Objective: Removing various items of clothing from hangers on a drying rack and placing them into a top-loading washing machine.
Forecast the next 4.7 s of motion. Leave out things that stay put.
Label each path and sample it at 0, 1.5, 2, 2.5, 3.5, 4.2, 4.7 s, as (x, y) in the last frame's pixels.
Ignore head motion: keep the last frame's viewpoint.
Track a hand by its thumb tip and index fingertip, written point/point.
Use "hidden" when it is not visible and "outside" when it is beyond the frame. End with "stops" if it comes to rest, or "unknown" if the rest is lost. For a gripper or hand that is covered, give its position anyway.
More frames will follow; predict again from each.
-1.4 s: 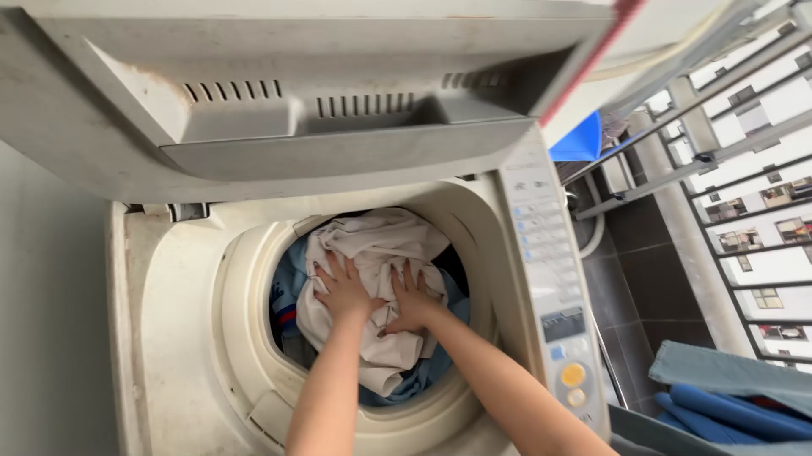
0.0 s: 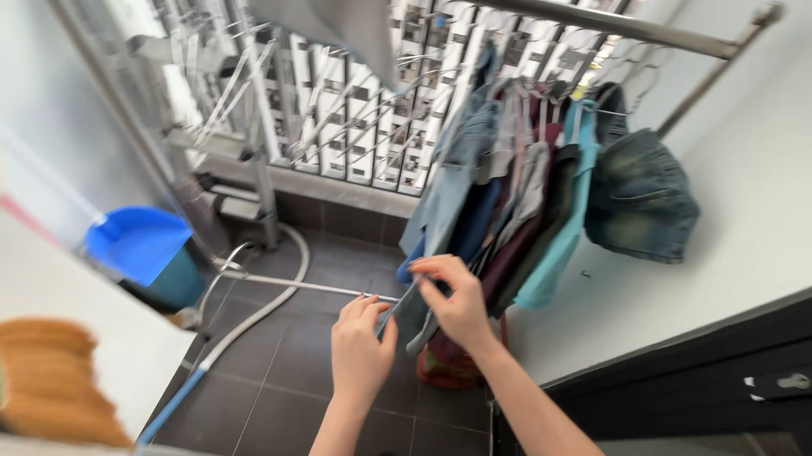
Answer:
light blue jeans: (450, 203) (469, 188) (472, 185) (474, 214) (503, 313) (466, 354) (431, 361)
white wire hanger: hidden (487, 95) (490, 89) (497, 120) (499, 250) (455, 313) (421, 309)
left hand: (390, 320)/(388, 309) (444, 176)/(435, 185) (443, 171)/(435, 183) (442, 173)/(432, 183) (444, 220)/(434, 208) (367, 271)/(353, 244) (319, 270)/(308, 274)
right hand: (420, 279)/(412, 271) (485, 106)/(484, 116) (498, 102)/(492, 111) (499, 138)/(492, 149) (506, 263)/(511, 281) (475, 328)/(483, 345) (431, 317)/(447, 339)

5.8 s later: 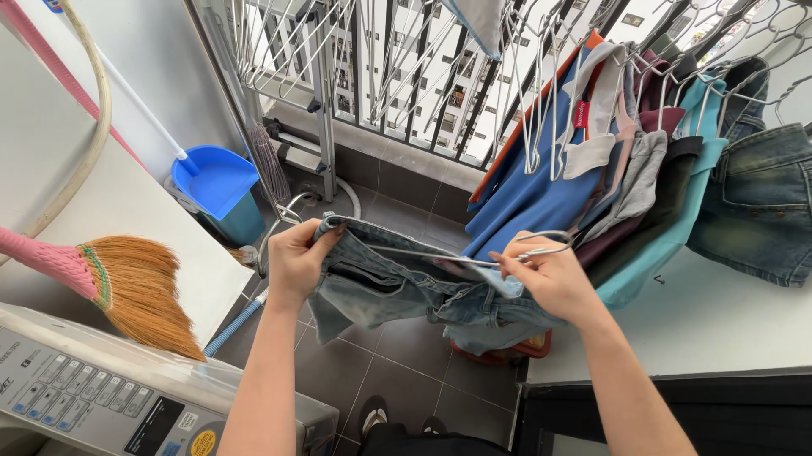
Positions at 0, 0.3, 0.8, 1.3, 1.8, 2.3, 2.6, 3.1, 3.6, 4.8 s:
light blue jeans: (425, 294) (429, 291) (435, 303) (433, 300) (431, 291) (441, 299) (429, 301) (433, 277) (465, 263) (460, 253)
white wire hanger: (482, 262) (492, 258) (498, 259) (496, 261) (495, 254) (512, 225) (548, 212) (658, 200) (669, 161) (594, 130)
left hand: (339, 227)/(339, 240) (346, 227)/(347, 240) (347, 232)/(346, 247) (340, 232)/(345, 242) (337, 227)/(341, 239) (360, 236)/(356, 255) (414, 236)/(397, 254) (446, 226)/(428, 243) (459, 220)/(425, 235) (444, 217)/(411, 229)
right hand: (497, 256)/(506, 278) (511, 251)/(519, 274) (520, 252)/(523, 273) (516, 255)/(519, 278) (516, 247)/(518, 268) (540, 212)/(533, 234) (572, 201)/(564, 218) (697, 168)/(679, 194) (701, 117)/(681, 146) (606, 54)/(611, 80)

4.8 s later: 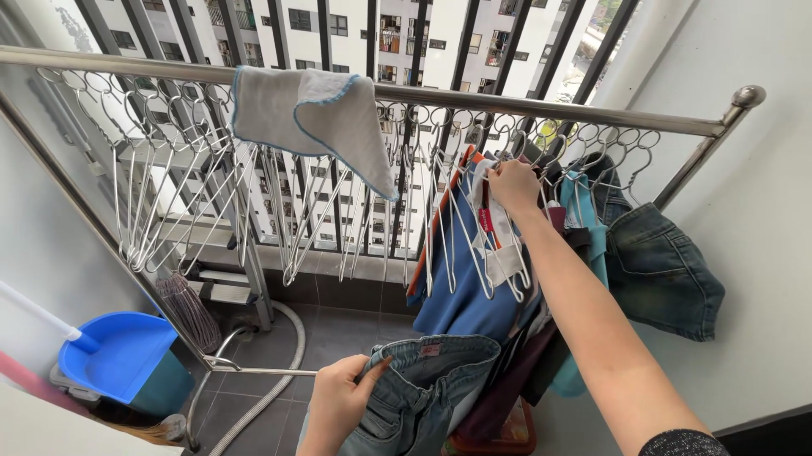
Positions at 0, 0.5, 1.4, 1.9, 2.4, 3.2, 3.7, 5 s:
light blue jeans: (412, 399) (400, 407) (332, 440) (339, 417) (354, 399) (289, 447) (216, 452) outside
white wire hanger: (501, 228) (493, 229) (483, 233) stops
left hand: (387, 362)/(354, 387) (380, 359)/(344, 388) (286, 390)/(276, 418) (276, 391)/(278, 414) outside/(315, 401) (258, 395)/(256, 390) (73, 392)/(69, 389) outside
right hand: (489, 169)/(500, 190) (512, 183)/(521, 185) (395, 389)/(416, 377) (361, 386)/(370, 381) (326, 389)/(338, 384) outside/(378, 397) outside outside

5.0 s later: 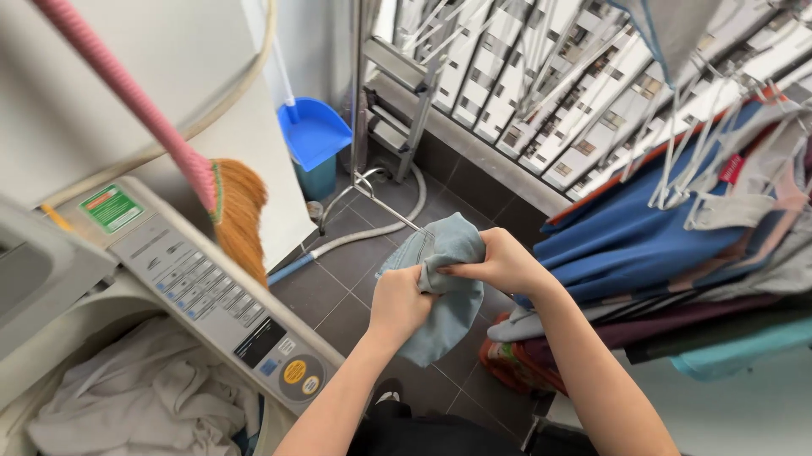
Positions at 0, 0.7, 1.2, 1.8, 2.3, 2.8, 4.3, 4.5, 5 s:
light blue jeans: (440, 279) (263, 317) outside (207, 382) (181, 407) (218, 387) (152, 423) (163, 414) (176, 408)
left hand: (437, 293)/(427, 294) (208, 339)/(177, 331) outside outside (152, 432)/(157, 444) (172, 418)/(178, 425) (124, 420)/(22, 421) (133, 416)/(44, 410) (160, 398)/(77, 398)
right hand: (448, 274)/(456, 267) (388, 390)/(375, 278) (262, 378)/(215, 378) (212, 420)/(218, 416) (220, 347)/(222, 282) (245, 337)/(267, 302) (144, 423)/(161, 349) (159, 415)/(169, 348) (181, 401)/(182, 348)

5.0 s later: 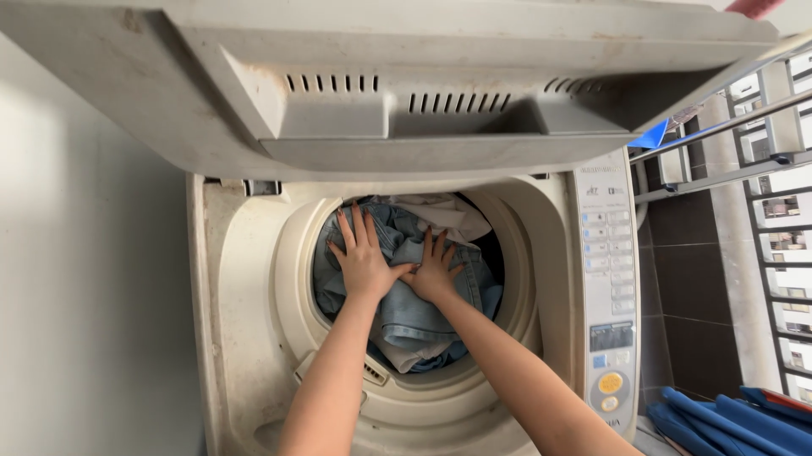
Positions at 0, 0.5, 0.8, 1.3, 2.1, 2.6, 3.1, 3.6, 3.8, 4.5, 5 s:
light blue jeans: (406, 279) (402, 278) (402, 277) (400, 274) (407, 304) hidden hidden hidden hidden hidden hidden
blue polo shirt with white collar: (733, 424) (733, 424) (733, 424) (733, 424) (733, 424) (733, 424) (733, 424) outside outside outside outside
left hand: (410, 266)/(367, 215) (408, 265)/(366, 216) (405, 262)/(365, 215) (404, 255)/(363, 212) (477, 288)/(435, 246) outside outside outside outside outside outside
right hand: (403, 271)/(430, 231) (402, 267)/(425, 228) (399, 265)/(422, 224) (398, 258)/(421, 220) (552, 366)/(542, 325) outside outside outside outside outside outside

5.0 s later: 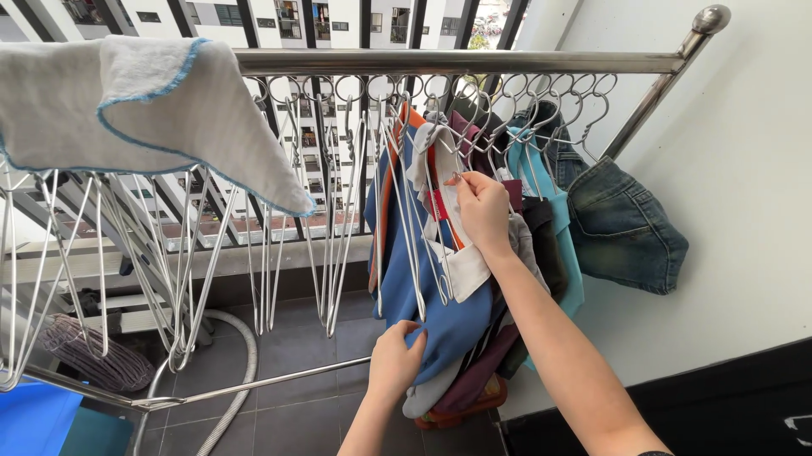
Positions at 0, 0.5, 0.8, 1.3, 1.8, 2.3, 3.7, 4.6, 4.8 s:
blue polo shirt with white collar: (438, 266) (443, 274) (448, 293) (448, 353) outside outside outside outside outside
white wire hanger: (453, 171) (467, 182) (483, 220) (500, 331) outside outside outside outside (510, 429)
left hand: (423, 332)/(420, 330) (425, 335)/(422, 334) (422, 338)/(419, 335) (429, 378)/(416, 371) outside/(384, 443) outside outside outside outside
right hand: (460, 181)/(445, 185) (472, 194)/(455, 199) (490, 237)/(474, 246) (510, 348)/(498, 360) outside outside outside (494, 454)/outside (529, 424)/(546, 453)

